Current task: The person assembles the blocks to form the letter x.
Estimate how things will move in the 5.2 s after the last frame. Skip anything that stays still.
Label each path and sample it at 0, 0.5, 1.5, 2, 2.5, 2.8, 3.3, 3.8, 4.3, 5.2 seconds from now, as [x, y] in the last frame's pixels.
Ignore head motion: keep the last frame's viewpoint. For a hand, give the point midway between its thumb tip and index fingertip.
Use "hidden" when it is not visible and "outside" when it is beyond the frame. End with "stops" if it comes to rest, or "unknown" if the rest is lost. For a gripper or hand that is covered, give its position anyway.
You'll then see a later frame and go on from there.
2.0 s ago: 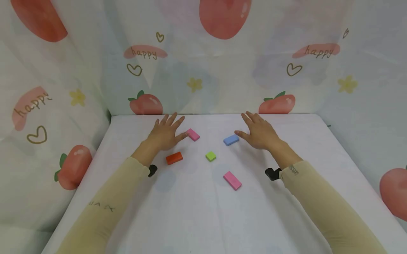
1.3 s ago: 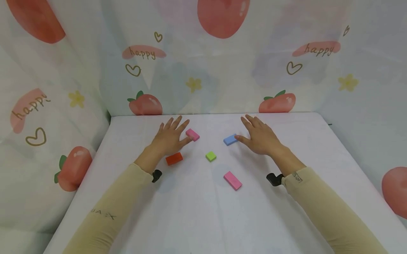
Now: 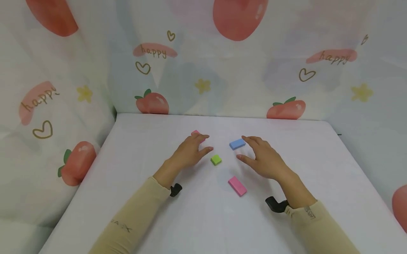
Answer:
pink rectangular block: [237, 186] [237, 186] [237, 186] [236, 184] [236, 184] [236, 184] [236, 183] [236, 181] [236, 180] [231, 174]
left hand: [217, 142] [222, 148] [223, 154] stops
right hand: [247, 147] [245, 159] [243, 181] [240, 185] [240, 184] [240, 184] [241, 183] [241, 181] [240, 180] [237, 174]

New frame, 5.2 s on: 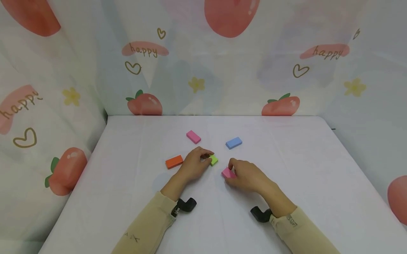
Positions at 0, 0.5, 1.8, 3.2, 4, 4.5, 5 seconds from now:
pink rectangular block: [229, 174] [227, 172] [222, 168] stops
right hand: [234, 174] [232, 173] [227, 168] [225, 166] stops

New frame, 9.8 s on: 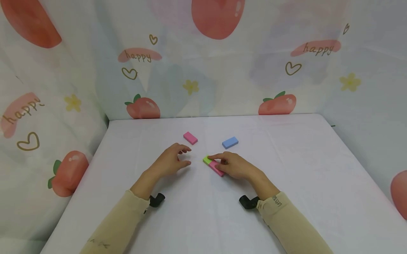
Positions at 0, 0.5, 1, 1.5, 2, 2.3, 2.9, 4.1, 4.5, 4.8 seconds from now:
orange rectangular block: [169, 161] [169, 161] [171, 161] [170, 161] [171, 162] [172, 162] [181, 164] [195, 166] [198, 166] [199, 166]
left hand: [198, 157] [187, 158] [181, 160] [179, 161] [179, 162] [180, 162] [190, 165] [205, 165] stops

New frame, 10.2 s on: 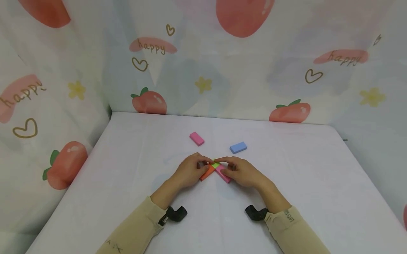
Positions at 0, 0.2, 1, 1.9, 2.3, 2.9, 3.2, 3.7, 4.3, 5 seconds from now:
right hand: [226, 166] [226, 166] [226, 164] [233, 162] [236, 159] [244, 150] [245, 148] [244, 147] [243, 147] [242, 150]

